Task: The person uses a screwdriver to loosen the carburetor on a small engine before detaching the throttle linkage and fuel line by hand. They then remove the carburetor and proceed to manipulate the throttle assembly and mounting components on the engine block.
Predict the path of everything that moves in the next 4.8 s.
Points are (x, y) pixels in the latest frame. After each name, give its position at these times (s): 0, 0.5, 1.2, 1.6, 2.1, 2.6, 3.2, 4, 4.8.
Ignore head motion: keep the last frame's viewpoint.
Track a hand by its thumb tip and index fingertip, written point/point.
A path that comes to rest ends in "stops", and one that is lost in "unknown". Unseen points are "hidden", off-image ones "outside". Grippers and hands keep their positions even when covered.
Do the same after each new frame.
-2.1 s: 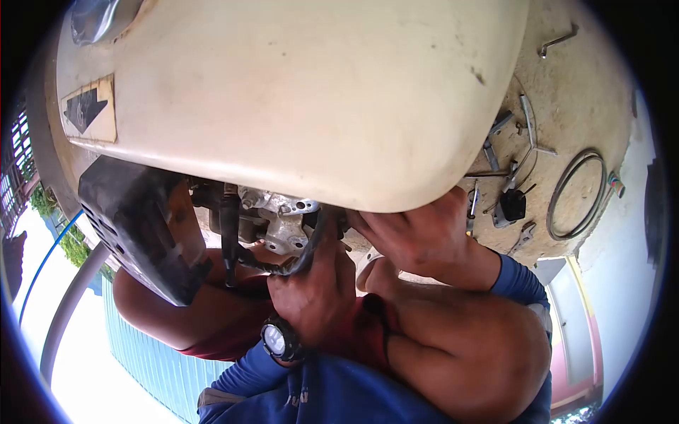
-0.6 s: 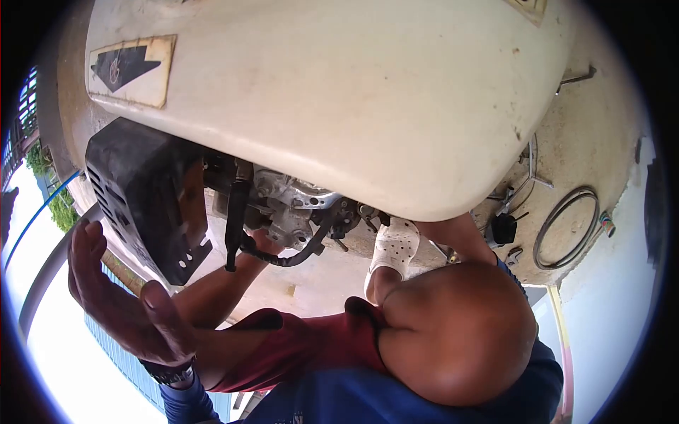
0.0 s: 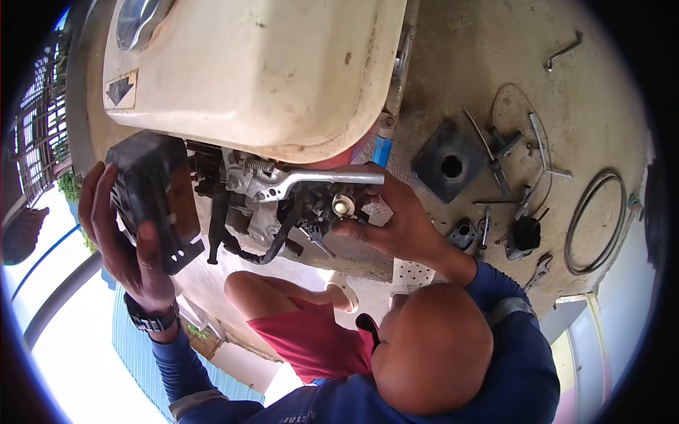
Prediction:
silver throttle lever: (318, 177) (318, 177) (318, 177) (318, 177) (318, 177) (299, 162) (300, 152) (290, 177) (296, 175)
left hand: (144, 220)/(109, 164) (146, 229)/(116, 188) (176, 266)/(157, 251) (269, 266)/(258, 261) (270, 263)/(266, 258) (273, 257)/(267, 254) (274, 257)/(267, 252) (289, 258)/(282, 257) (301, 271)/(287, 267)
right hand: (333, 230)/(338, 180) (333, 231)/(339, 195) (354, 199)/(370, 192) (329, 229)/(335, 224) (335, 220)/(332, 210) (360, 189)/(330, 157) (343, 213)/(290, 139) (313, 225)/(302, 158) (344, 197)/(316, 174)

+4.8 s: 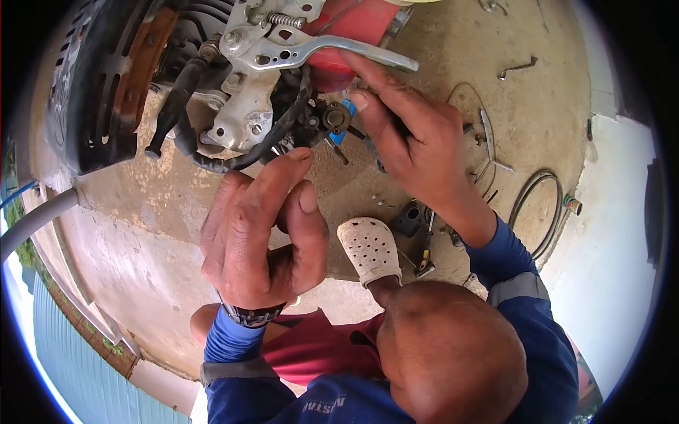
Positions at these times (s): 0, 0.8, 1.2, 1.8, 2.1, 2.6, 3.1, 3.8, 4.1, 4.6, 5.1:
left hand: (291, 182)/(283, 157) (326, 183)/(327, 153) (315, 179)/(308, 155) (275, 180)/(260, 149) (308, 171)/(294, 116) (319, 172)/(297, 108) (308, 171)/(294, 111) (264, 173)/(238, 146) (277, 158)/(236, 133) (286, 117)/(255, 114) (282, 124)/(254, 116)
right hand: (358, 96)/(346, 53) (375, 45)/(353, 8) (359, 52)/(339, 8) (362, 29)/outside (357, 36)/(354, 8) (367, 46)/(362, 8) (356, 49)/(356, 17) (348, 42)/(352, 9) (346, 41)/(353, 6) (348, 43)/(352, 9) (355, 42)/(348, 9)

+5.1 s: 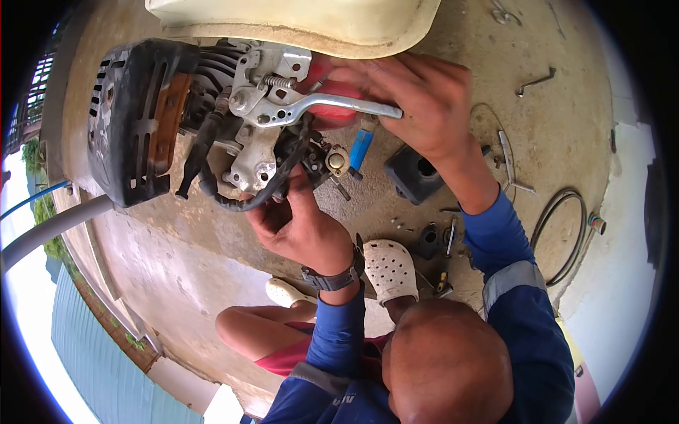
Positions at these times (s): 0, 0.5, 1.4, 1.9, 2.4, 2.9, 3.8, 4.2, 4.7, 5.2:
metal carburetor: (316, 161) (313, 166) (313, 167) (314, 165) (311, 171) (298, 176) (316, 168) (316, 171) stops
left hand: (289, 168)/(266, 159) (277, 198)/(261, 173) (282, 198)/(252, 177) (279, 192)/(262, 171) (282, 187)/(260, 173) (265, 186)/(252, 172) (270, 186)/(267, 172) (267, 190)/(269, 178) stops
right hand: (350, 87)/(335, 61) (389, 148)/(398, 121) (334, 170)/(336, 142) (335, 175)/(337, 145) (338, 171)/(335, 159) (309, 181)/(308, 172) (360, 118)/(348, 77) (351, 120)/(371, 84) (348, 106)/(330, 71) (336, 111)/(328, 74)

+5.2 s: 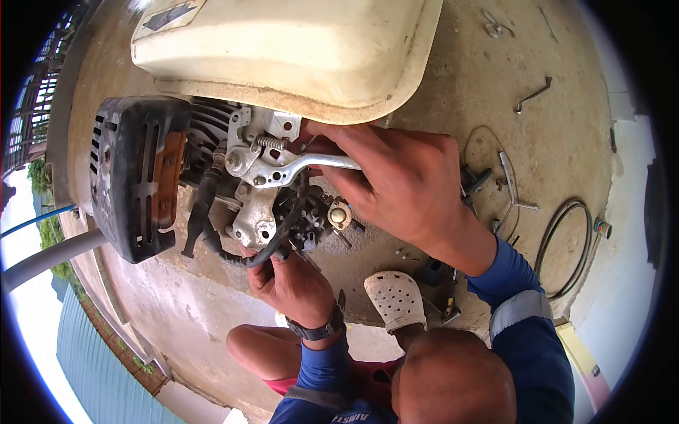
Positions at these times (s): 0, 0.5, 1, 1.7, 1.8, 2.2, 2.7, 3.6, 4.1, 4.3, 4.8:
left hand: (270, 241)/(269, 227) (272, 244)/(271, 234) (269, 250)/(268, 241) (267, 244)/(266, 234) (268, 244)/(265, 234) (270, 245)/(268, 236) (268, 246)/(267, 239) (292, 245)/(255, 230) (281, 239)/(272, 233) (288, 236)/(274, 227) (290, 237)/(260, 218)
right hand: (332, 163)/(321, 127) (327, 163)/(321, 122) (344, 176)/(331, 116) (386, 142)/(340, 127) (376, 145)/(332, 132) (355, 133)/(324, 113) (352, 137)/(325, 123) (357, 135)/(316, 125) (356, 135)/(318, 119) (370, 127)/(325, 113) (365, 122)/(326, 105)

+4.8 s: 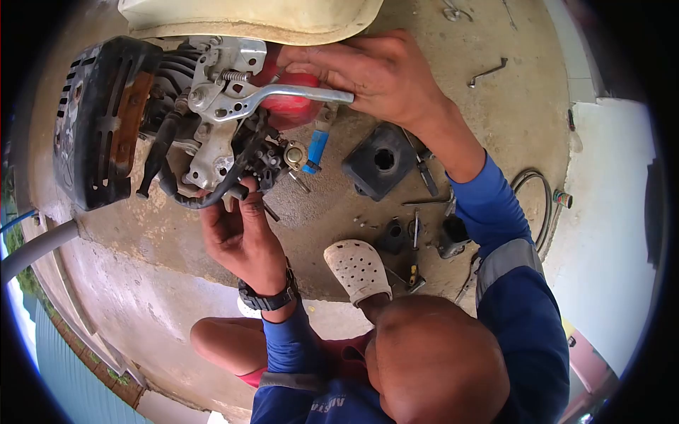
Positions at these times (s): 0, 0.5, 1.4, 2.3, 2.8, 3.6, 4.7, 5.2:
metal carburetor: (271, 162) (263, 175) (261, 171) (265, 166) (267, 175) (281, 143) (283, 168) (264, 194)
left hand: (248, 187)/(217, 170) (244, 180)/(227, 173) (258, 192)/(241, 176) (241, 190)/(229, 180) (236, 185)/(219, 178) (245, 166)/(227, 180) (254, 161)/(222, 185) (252, 173)/(223, 179)
right hand: (324, 68)/(290, 48) (316, 91)/(298, 50) (331, 82)/(288, 59) (297, 82)/(266, 71) (287, 79)/(276, 70) (353, 111)/(321, 87) (408, 113)/(361, 90) (325, 186)/(281, 148)

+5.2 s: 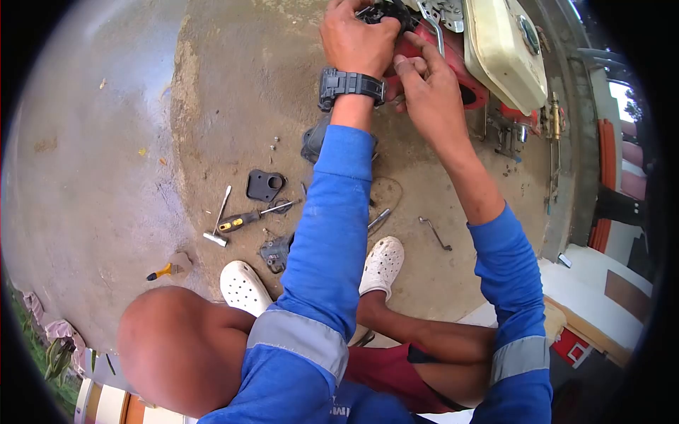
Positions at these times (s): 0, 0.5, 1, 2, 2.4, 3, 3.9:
silver throttle lever: (433, 23) (433, 23) (433, 23) (439, 29) (443, 29) (446, 33) (447, 39)
metal carburetor: (386, 19) (376, 25) (377, 31) (414, 30) (422, 33) stops
left hand: (385, 18)/(370, 2) (354, 21)/(364, 11) (358, 11)/(364, 4) outside outside (391, 1)/outside (387, 1)/outside
right hand: (393, 58)/(400, 39) (394, 54)/(389, 34) (392, 53)/(387, 35) (449, 61)/(438, 55) (452, 61)/(440, 53) (452, 63)/(446, 61) (430, 45)/(424, 22)

